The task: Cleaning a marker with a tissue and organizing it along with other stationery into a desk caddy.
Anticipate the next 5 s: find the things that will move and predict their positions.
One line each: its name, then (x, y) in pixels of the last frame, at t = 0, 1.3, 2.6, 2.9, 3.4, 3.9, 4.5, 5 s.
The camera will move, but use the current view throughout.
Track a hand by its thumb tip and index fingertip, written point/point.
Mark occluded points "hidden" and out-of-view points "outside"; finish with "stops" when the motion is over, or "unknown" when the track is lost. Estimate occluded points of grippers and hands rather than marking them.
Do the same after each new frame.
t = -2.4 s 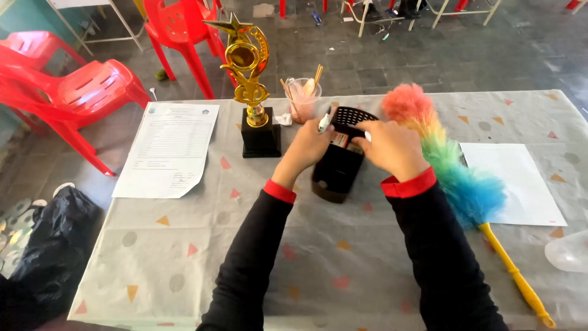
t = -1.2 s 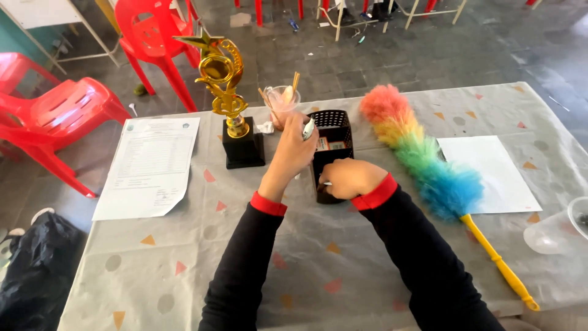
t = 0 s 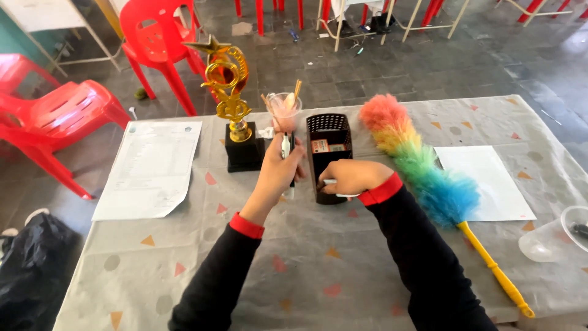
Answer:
white marker with red label: (286, 147) (313, 226) stops
black pen with white cap: (292, 184) (302, 212) stops
folded white paper tissue: (338, 188) (367, 135) (334, 118) (359, 119) (362, 127) (441, 144) (374, 217) (374, 217)
small pale eraser: hidden (334, 134) hidden (327, 111) (327, 112) (346, 179) (305, 111) (289, 100)
rainbow feather duster: (432, 182) (432, 182) (432, 182) (432, 182) (432, 182) (432, 182) (420, 172) (401, 139)
left hand: (301, 148)/(299, 146) (324, 133)/(329, 120) (329, 120)/(324, 106) (321, 117)/(319, 106) (318, 120)/(325, 106) (327, 180)/(340, 173) (302, 117)/(302, 97) (281, 104)/(289, 91)
right hand: (326, 193)/(320, 188) (343, 143)/(347, 127) (341, 127)/(339, 101) (368, 116)/(382, 86) (366, 125)/(371, 87) (457, 135)/(462, 112) (397, 154)/(410, 137) (393, 107)/(397, 114)

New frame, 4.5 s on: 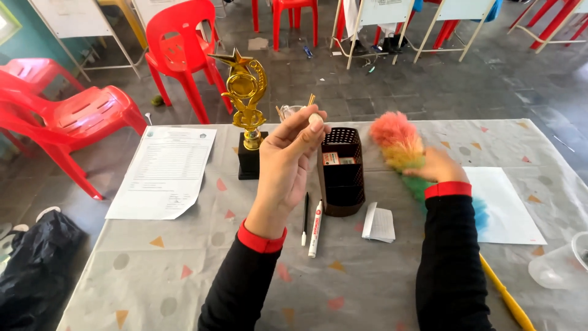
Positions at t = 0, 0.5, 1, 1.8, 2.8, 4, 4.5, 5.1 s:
small pale eraser: (315, 120) (301, 110) (299, 112) (298, 116) (297, 110) hidden (308, 119) hidden
rainbow feather duster: (424, 188) (407, 154) (362, 176) (381, 164) (387, 170) (387, 165) (410, 161) (397, 167)
left hand: (312, 126)/(313, 108) (293, 114)/(301, 102) (279, 120)/(285, 106) (285, 118)/(290, 110) (287, 117)/(296, 103) (293, 118)/(299, 115) (295, 115)/(306, 109) (318, 137)/(320, 121)
right hand: (402, 170)/(416, 154) (399, 122)/(403, 129) (357, 161)/(344, 133) (355, 151)/(346, 121) (358, 151)/(353, 124) (362, 152)/(356, 127) (379, 136)/(382, 102) (353, 154)/(361, 118)

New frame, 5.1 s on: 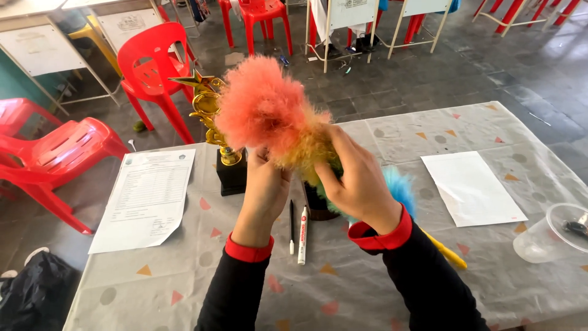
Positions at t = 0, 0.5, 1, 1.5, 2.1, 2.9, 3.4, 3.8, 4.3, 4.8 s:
folded white paper tissue: (353, 225) (353, 225) (353, 225) (353, 225) (353, 225) (365, 213) (384, 136) (313, 143) (289, 160) (286, 156)
rainbow feather duster: (340, 170) (345, 170) (352, 164) (389, 151) (397, 182) stops
left hand: (287, 146)/(288, 130) (297, 147)/(290, 124) (305, 154)/(300, 133) (286, 137)/(288, 129) (277, 134)/(276, 126) (285, 138)/(286, 130) (300, 144)/(301, 135) (303, 148)/(304, 135) (296, 143)/(291, 135) (301, 146)/(300, 126)
right hand: (318, 159)/(319, 124) (322, 164)/(321, 129) (310, 152)/(327, 126) (356, 126)/(360, 98) (362, 138)/(367, 128) (376, 202)/(365, 192) (363, 130)/(378, 126) (318, 143)/(330, 140) (321, 145)/(311, 139) (313, 151)/(318, 120)

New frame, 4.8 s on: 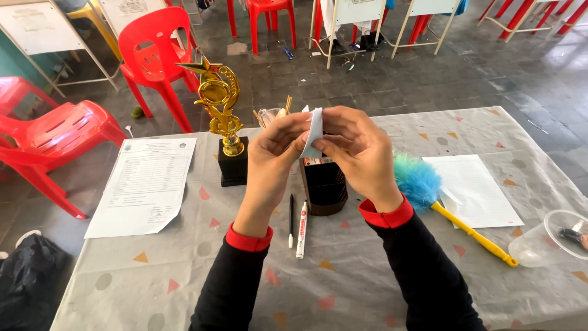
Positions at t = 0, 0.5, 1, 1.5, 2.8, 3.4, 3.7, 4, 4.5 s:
folded white paper tissue: (313, 134) (314, 129) (324, 147) (325, 142) (348, 134) (347, 134) (350, 132) (356, 141) (348, 131)
right hand: (320, 142)/(327, 109) (321, 138)/(334, 101) (336, 130)/(344, 125) (316, 142)/(323, 134) (328, 134)/(333, 127) (324, 137)/(330, 130) (328, 133)/(334, 123) (329, 133)/(337, 107) (311, 151)/(321, 108)

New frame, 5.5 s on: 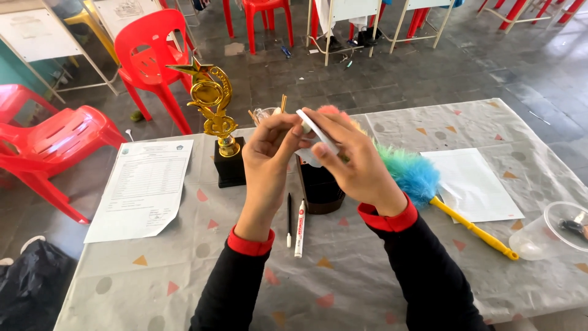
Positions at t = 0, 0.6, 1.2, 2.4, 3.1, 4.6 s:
folded white paper tissue: (316, 136) (318, 143) (321, 137) (344, 146) (341, 175) (346, 175)
small pale eraser: (305, 128) hidden hidden (310, 136) (336, 188) (338, 186)
left hand: (296, 131)/(298, 119) (303, 136)/(305, 126) (306, 136)/(303, 124) (302, 135)/(302, 140) (327, 202)/(319, 200) (319, 209)/(321, 209)
right hand: (314, 147)/(306, 113) (319, 136)/(319, 118) (327, 127)/(331, 118) (311, 152)/(310, 128) (337, 192)/(342, 186) (339, 189)/(345, 185)

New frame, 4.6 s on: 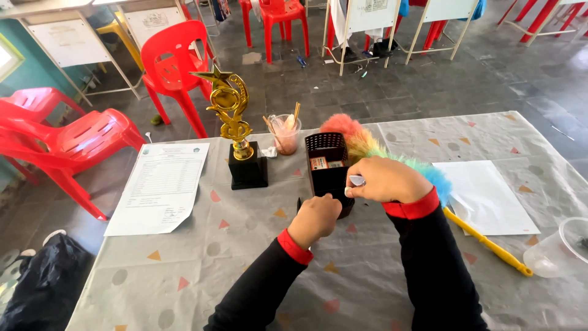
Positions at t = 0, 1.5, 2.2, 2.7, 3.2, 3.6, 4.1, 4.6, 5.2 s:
folded white paper tissue: (356, 180) (345, 184) (349, 182) (350, 182) (353, 183) (356, 178) (378, 127) (378, 129) (352, 136)
small pale eraser: (347, 191) hidden hidden hidden hidden hidden (350, 206) stops
small dark stationery piece: hidden hidden hidden hidden hidden hidden (334, 148) (325, 142) (336, 136)
left hand: (329, 214)/(330, 214) (337, 208)/(336, 194) (337, 199)/(338, 193) (336, 199)/(339, 190) (341, 198)/(339, 194) (338, 200)/(337, 193) (335, 156)/(334, 141) (325, 146)/(312, 115) (327, 142)/(329, 134)
right hand: (349, 194)/(355, 191) (346, 201)/(352, 190) (348, 198)/(351, 188) (344, 199)/(350, 189) (344, 200)/(347, 190) (345, 195)/(346, 184) (354, 130)/(354, 115) (368, 117)/(377, 113) (337, 146)/(339, 130)

